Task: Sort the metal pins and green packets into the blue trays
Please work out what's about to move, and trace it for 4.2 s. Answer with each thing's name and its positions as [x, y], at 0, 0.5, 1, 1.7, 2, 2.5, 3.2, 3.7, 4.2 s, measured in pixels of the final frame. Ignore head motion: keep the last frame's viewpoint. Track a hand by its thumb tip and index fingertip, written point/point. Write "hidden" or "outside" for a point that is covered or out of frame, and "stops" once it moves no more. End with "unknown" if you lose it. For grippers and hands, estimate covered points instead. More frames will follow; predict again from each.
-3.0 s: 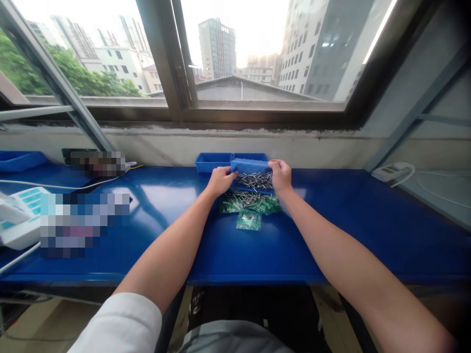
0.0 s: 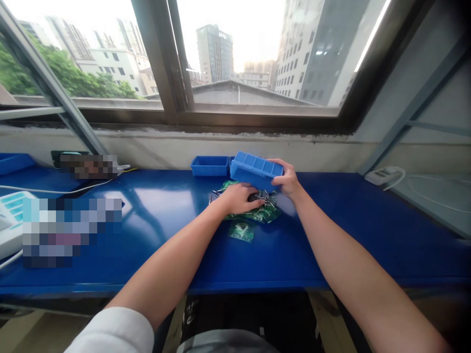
blue plastic tray: [256, 172] [288, 157] [296, 172] [290, 169] [287, 168] [280, 167] stops
left hand: [263, 202]/[260, 196] [232, 172]/[234, 174] [218, 175]/[220, 174] [217, 177]/[210, 165] [218, 178]/[211, 165] [217, 179]/[212, 166] [245, 202]/[242, 182] [246, 192]/[244, 185] [244, 187]/[242, 187]
right hand: [272, 179]/[267, 163] [305, 159]/[303, 160] [298, 166]/[321, 167] [297, 173]/[297, 168] [289, 177]/[294, 169] [277, 181]/[288, 165] [251, 204]/[254, 177] [249, 199]/[250, 182] [248, 195]/[250, 182]

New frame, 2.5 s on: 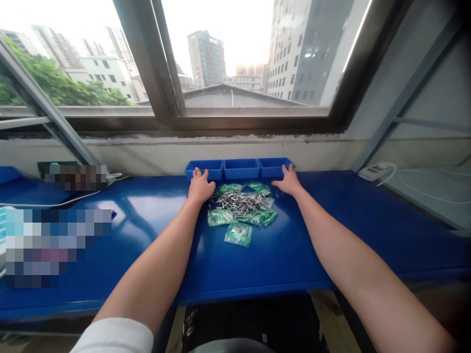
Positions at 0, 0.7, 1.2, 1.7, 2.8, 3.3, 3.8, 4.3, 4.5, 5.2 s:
left hand: [213, 183]/[207, 170] [241, 205]/[238, 185] [242, 195]/[239, 187] [240, 190]/[238, 190] [242, 193]/[244, 185] [238, 189]/[241, 188] [236, 185]/[234, 176] [238, 223]/[230, 196] [240, 222]/[236, 204] [236, 231]/[237, 196]
right hand: [272, 182]/[283, 165] [247, 207]/[249, 179] [245, 201]/[246, 184] [244, 198]/[245, 185] [242, 200]/[242, 187] [250, 188]/[244, 182] [253, 178]/[249, 173] [249, 215]/[247, 193] [249, 214]/[244, 196] [249, 229]/[243, 196]

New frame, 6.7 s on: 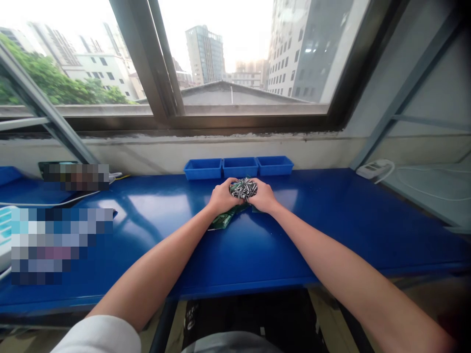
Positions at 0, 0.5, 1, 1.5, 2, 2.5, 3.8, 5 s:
pile of metal pins and green packets: [242, 195] [239, 198] [240, 201] [241, 203] [239, 203] [241, 200] [242, 205] [240, 200]
left hand: [243, 201]/[239, 181] [237, 186]/[232, 176] [234, 186]/[221, 182] [247, 192]/[238, 178] [226, 219]/[222, 185] [242, 208]/[242, 179] [245, 189]/[242, 184] [243, 212]/[236, 195]
right hand: [247, 198]/[245, 183] [249, 188]/[260, 172] [251, 186]/[266, 173] [247, 188]/[257, 171] [245, 205]/[256, 177] [246, 203]/[245, 178] [249, 183]/[244, 180] [244, 185]/[244, 181]

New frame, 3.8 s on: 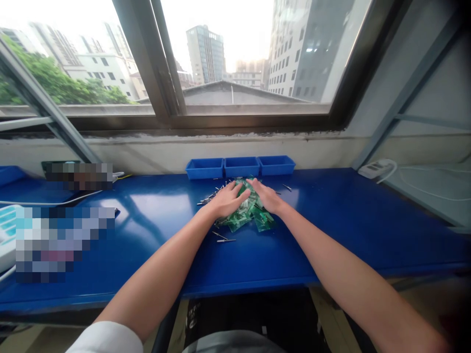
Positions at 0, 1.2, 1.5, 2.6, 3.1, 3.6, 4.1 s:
pile of metal pins and green packets: [244, 205] [242, 200] [241, 203] [236, 194] [238, 198] [239, 198] [239, 201]
left hand: [247, 189]/[244, 183] [245, 212]/[238, 194] [230, 226]/[224, 186] [232, 197]/[230, 185] [225, 183]/[221, 185] [220, 185]/[218, 178] [224, 182]/[225, 180]
right hand: [251, 182]/[246, 180] [246, 185]/[246, 181] [259, 225]/[260, 185] [244, 194]/[239, 183] [256, 183]/[255, 175] [255, 198]/[265, 175] [251, 200]/[253, 180]

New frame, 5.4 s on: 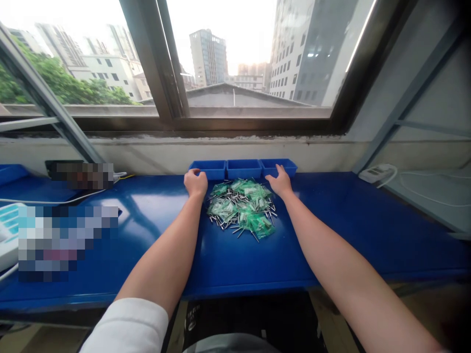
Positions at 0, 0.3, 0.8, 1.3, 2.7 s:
small green packet: hidden hidden [246, 186] [247, 185] [234, 170]
left hand: [202, 174]/[201, 171] [227, 182]/[227, 181] [243, 183]/[241, 175] [246, 184]/[247, 179] [228, 171]/[228, 170]
right hand: [268, 175]/[276, 165] [252, 187]/[257, 181] [247, 191]/[250, 181] [248, 183]/[249, 183] [252, 179]/[254, 172]

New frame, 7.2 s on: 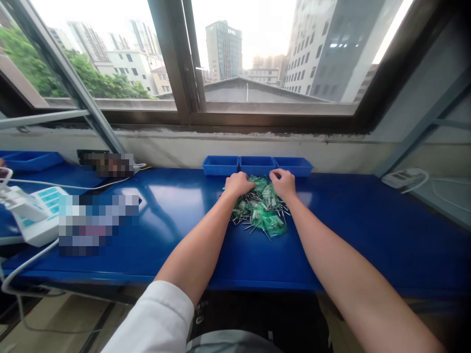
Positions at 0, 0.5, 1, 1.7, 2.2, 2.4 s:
small green packet: [258, 184] [263, 177] [256, 169] [224, 167] hidden hidden
left hand: [254, 184]/[249, 182] [261, 174]/[267, 171] [254, 172]/[254, 165] [233, 164]/[229, 164] [239, 168]/[227, 155] [236, 171]/[236, 168]
right hand: [272, 173]/[269, 174] [265, 177]/[261, 175] stops

